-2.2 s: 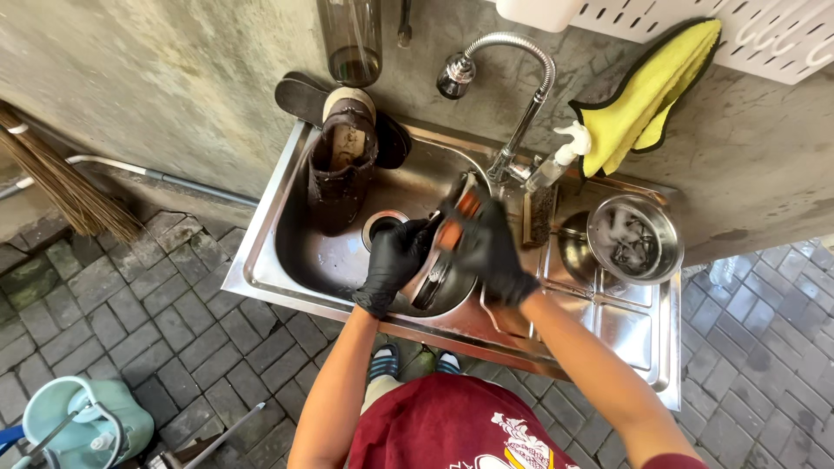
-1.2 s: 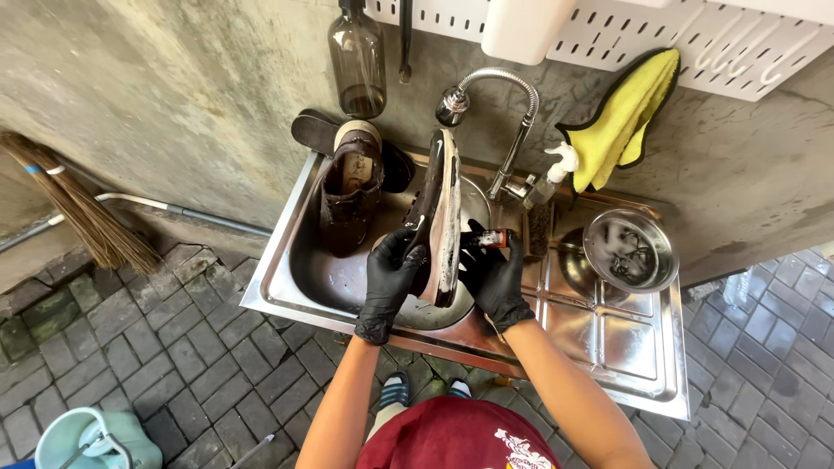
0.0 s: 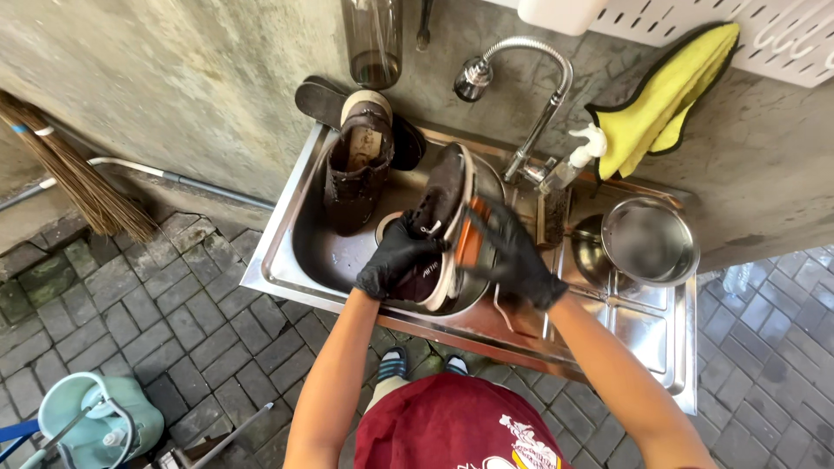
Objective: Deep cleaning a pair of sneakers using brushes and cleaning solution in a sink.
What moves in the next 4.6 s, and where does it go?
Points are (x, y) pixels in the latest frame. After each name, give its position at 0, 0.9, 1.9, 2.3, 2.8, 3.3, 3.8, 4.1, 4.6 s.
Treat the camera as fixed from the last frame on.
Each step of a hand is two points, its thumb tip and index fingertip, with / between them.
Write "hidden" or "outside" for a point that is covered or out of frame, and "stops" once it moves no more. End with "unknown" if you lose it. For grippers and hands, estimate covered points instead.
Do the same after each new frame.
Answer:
orange wooden scrub brush: (469, 233) (456, 242) (479, 200) (478, 206) (482, 197) (458, 240) (481, 195) (480, 191) (456, 236)
left hand: (463, 248)/(446, 222) (464, 244)/(459, 230) (445, 266)/(445, 227) (446, 266)/(447, 225) (444, 266)/(446, 227) (449, 268)/(449, 238) (445, 265)/(448, 232) (442, 266)/(444, 236) (442, 269)/(441, 243)
right hand: (456, 271)/(460, 210) (445, 281)/(440, 230) (458, 224)/(471, 181) (455, 230)/(479, 178) (457, 219)/(473, 183) (443, 276)/(444, 235) (454, 217)/(471, 179) (455, 214)/(470, 177) (447, 277)/(443, 232)

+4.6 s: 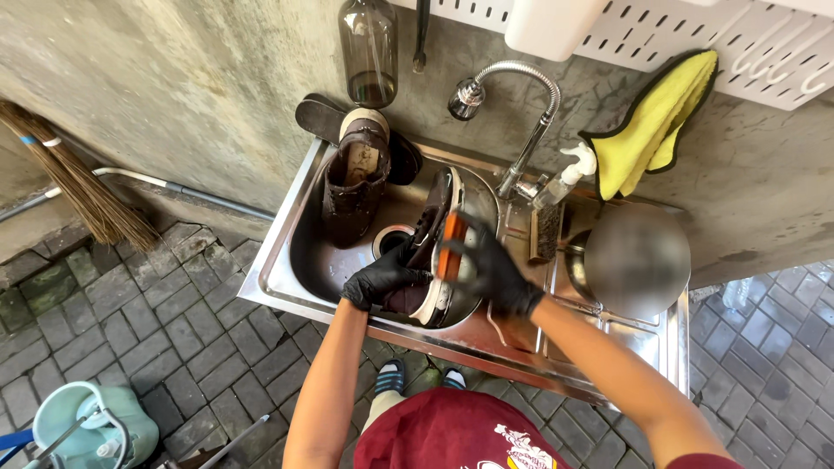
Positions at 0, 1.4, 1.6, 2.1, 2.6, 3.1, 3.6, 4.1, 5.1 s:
orange wooden scrub brush: (450, 246) (475, 201) (453, 247) (464, 229) (449, 260) (450, 262) (448, 301) (475, 253) (481, 238)
left hand: (436, 279)/(436, 253) (437, 277)/(437, 254) (442, 279)/(439, 257) (439, 278)/(440, 251) (439, 277)/(441, 249) (452, 264)/(441, 232) (453, 275)/(449, 230) (457, 258)/(453, 227) (452, 272)/(446, 221)
right hand: (440, 286)/(437, 243) (453, 226)/(467, 192) (442, 284)/(437, 245) (448, 254)/(447, 218) (442, 294)/(436, 259) (438, 301)/(431, 254) (440, 340)/(429, 299) (457, 295)/(463, 233) (457, 266)/(475, 217)

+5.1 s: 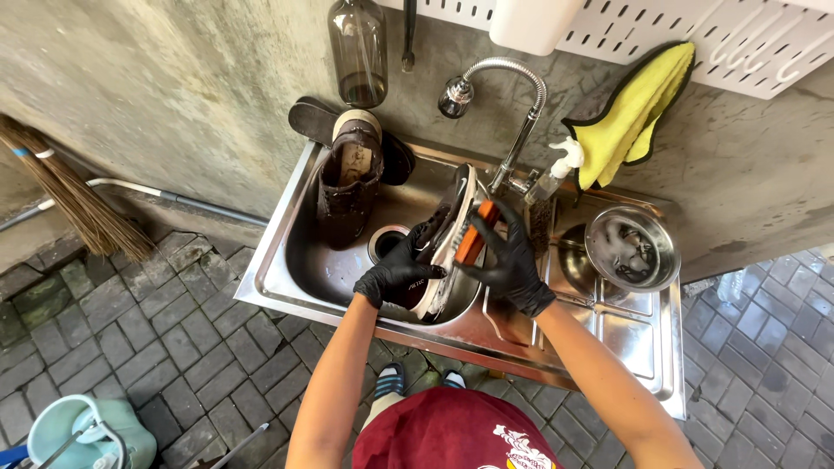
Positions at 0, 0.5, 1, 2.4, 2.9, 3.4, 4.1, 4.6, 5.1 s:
dark sneaker with white sole: (440, 244) (440, 241) (447, 248) (453, 252) (476, 264) (456, 262) (444, 256) (439, 253) (436, 254)
orange wooden scrub brush: (474, 233) (458, 254) (503, 183) (517, 228) (632, 240) (658, 234) (475, 244) (490, 212) (455, 268)
left hand: (446, 268)/(440, 218) (448, 275)/(445, 221) (446, 274)/(441, 226) (463, 281)/(457, 198) (475, 294)/(483, 217) (471, 288)/(473, 219) (469, 282)/(468, 210) (457, 281)/(455, 210) (458, 281)/(459, 216)
right hand: (452, 263)/(468, 213) (451, 288)/(440, 244) (478, 209)/(497, 158) (532, 227)/(540, 198) (597, 253)/(623, 218) (689, 220)/(663, 224) (454, 280)/(464, 228) (463, 243)/(480, 190) (439, 301)/(435, 259)

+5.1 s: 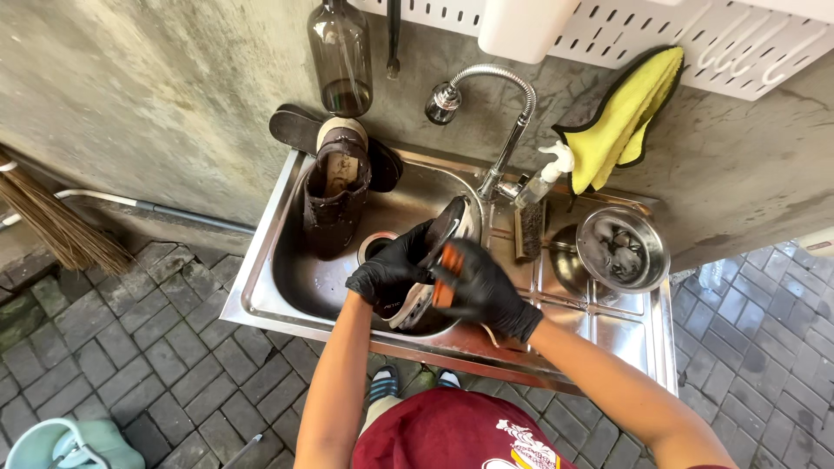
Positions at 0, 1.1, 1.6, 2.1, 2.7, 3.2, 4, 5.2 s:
orange wooden scrub brush: (447, 276) (467, 249) (507, 203) (481, 259) (464, 270) (479, 220) (462, 253) (458, 223)
left hand: (450, 289)/(449, 222) (452, 293)/(458, 226) (439, 300)/(447, 230) (452, 305)/(452, 221) (440, 293)/(447, 219) (436, 298)/(442, 223) (443, 300)/(449, 222) (427, 291)/(414, 217)
right hand: (432, 311)/(427, 269) (450, 289)/(451, 234) (488, 221)/(506, 177) (469, 315)/(469, 243) (449, 322)/(448, 255) (453, 254)/(476, 196) (445, 299)/(452, 234) (434, 257)/(447, 207)

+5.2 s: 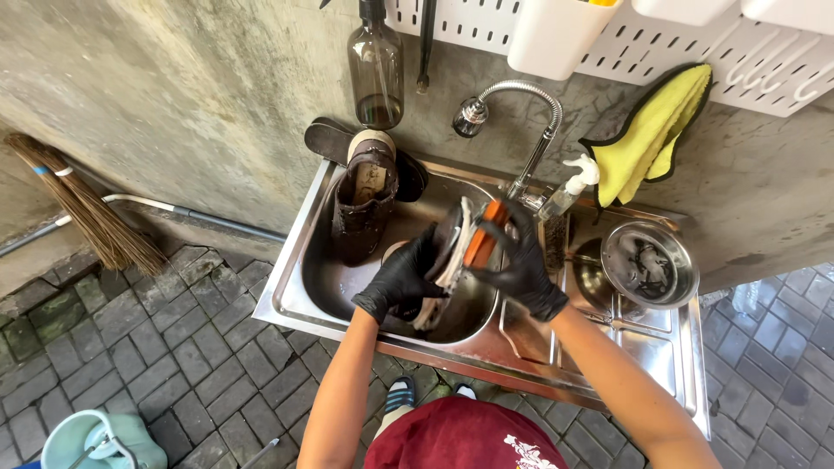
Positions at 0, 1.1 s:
orange wooden scrub brush: (483, 234) (457, 278)
right hand: (460, 267)/(473, 218) (453, 318)/(441, 273)

